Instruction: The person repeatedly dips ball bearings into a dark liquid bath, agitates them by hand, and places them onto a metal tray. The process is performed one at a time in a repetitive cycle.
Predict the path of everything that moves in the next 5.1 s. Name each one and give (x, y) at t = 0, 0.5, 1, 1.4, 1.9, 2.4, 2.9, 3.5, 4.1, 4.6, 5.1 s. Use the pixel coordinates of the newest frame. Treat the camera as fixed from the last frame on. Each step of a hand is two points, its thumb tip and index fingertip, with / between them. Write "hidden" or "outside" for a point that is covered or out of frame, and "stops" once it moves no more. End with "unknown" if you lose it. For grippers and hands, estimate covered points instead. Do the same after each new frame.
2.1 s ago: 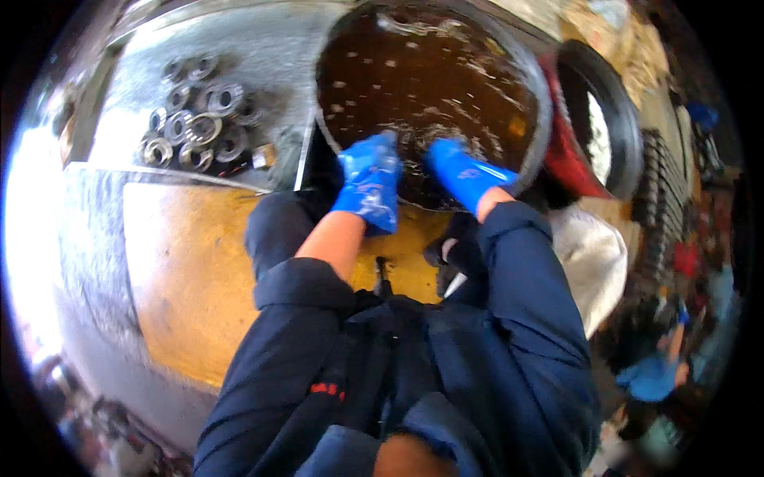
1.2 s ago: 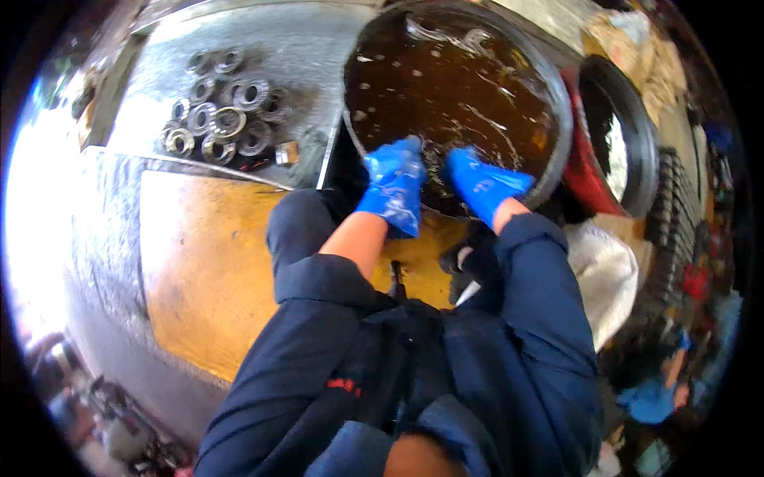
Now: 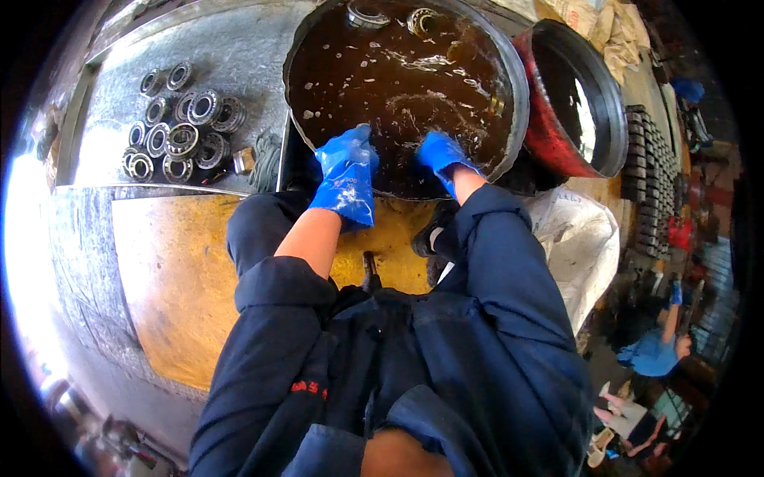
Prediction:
right hand: (420, 156)/(422, 148) (424, 149)/(425, 144) (421, 152)/(421, 146) (419, 158)/(415, 151) (412, 150)/(414, 145) (408, 151)/(409, 143) (415, 170)/(413, 162) (407, 156)/(406, 150) (419, 154)/(417, 148) (409, 147)/(408, 139) (392, 143)/(401, 135)

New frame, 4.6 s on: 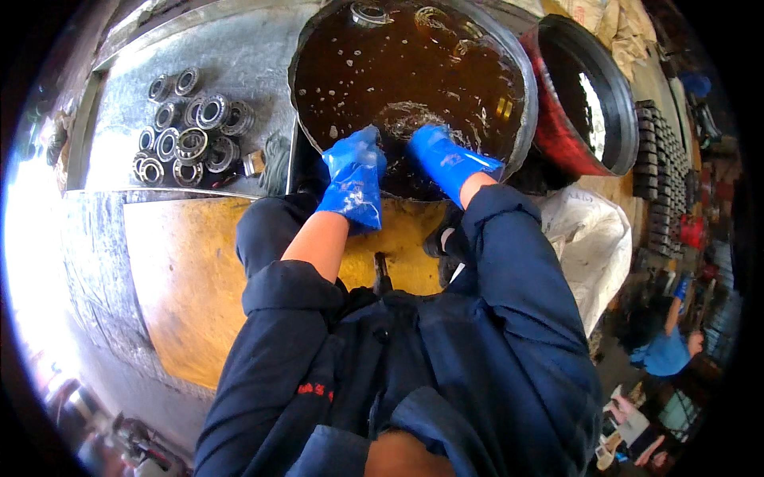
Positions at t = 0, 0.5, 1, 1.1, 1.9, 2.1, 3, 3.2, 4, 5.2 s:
large steel double-row roller bearing: hidden hidden (448, 119) (456, 123) (487, 113) (492, 107) (453, 81) (449, 82) (429, 122) (421, 124)
left hand: (373, 148)/(371, 130) (371, 149)/(369, 133) (369, 148)/(366, 130) (370, 151)/(364, 135) (373, 149)/(366, 133) (395, 134)/(387, 120) (383, 84)/(396, 79) (385, 82)/(399, 77) (390, 82)/(426, 96) (396, 112)/(388, 97)
right hand: (413, 148)/(412, 139) (396, 144)/(404, 135) (458, 120)/(457, 114) (463, 123)/(456, 117) (479, 116)/(482, 103) (481, 112)/(491, 97) (462, 106)/(453, 109) (462, 105)/(453, 109) (450, 117)/(439, 113) (427, 104)/(424, 102)

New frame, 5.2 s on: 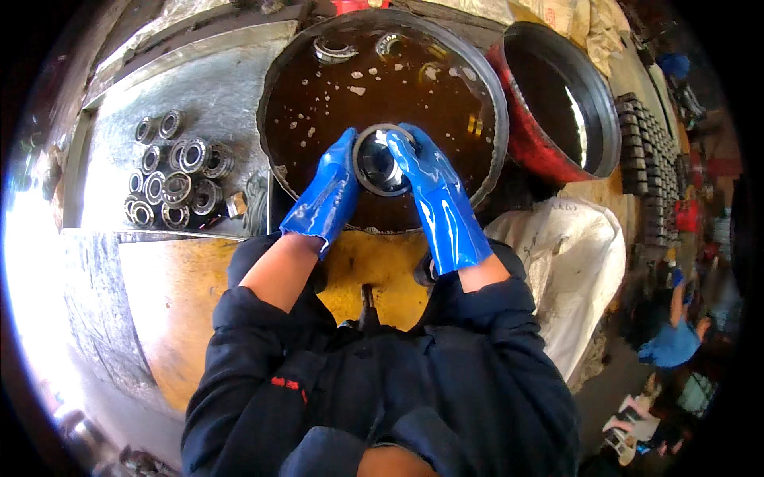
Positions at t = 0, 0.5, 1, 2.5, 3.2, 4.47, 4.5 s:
large steel double-row roller bearing: (384, 160) (430, 145) (430, 144) (379, 153) (167, 146) stops
left hand: (366, 147)/(359, 131) (397, 149)/(406, 133) (376, 129)/(394, 125) (327, 173)/(349, 147) (235, 134)/(244, 112) (267, 83)/(291, 75) (273, 80)/(297, 73)
right hand: (393, 137)/(393, 133) (431, 140)/(415, 125) (415, 134)/(393, 130) (409, 135)/(391, 136) (395, 161)/(399, 159) (446, 178)/(450, 177) (453, 178)/(457, 177)

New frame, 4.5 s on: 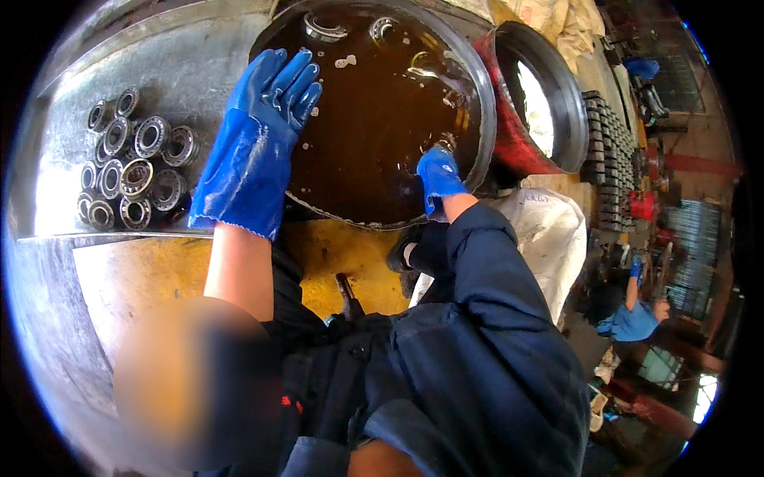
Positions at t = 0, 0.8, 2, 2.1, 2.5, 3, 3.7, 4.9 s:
steel bearing with brass-colored cage: (443, 144) (383, 160) (376, 169) (375, 170) (370, 169) (374, 168) stops
left hand: (264, 59)/(287, 53) (261, 63)/(286, 53) (339, 179)/(336, 164) (337, 180)/(335, 163) (329, 176)/(331, 163) (335, 178)/(334, 168) (338, 182)/(335, 174) (321, 178)/(318, 159)
right hand: (422, 166)/(425, 165) (378, 181)/(386, 171) (362, 172)/(376, 164) (365, 174)/(377, 162) (359, 176)/(367, 166) (366, 175)/(376, 166) (377, 162)/(368, 166) (370, 171)/(375, 164)

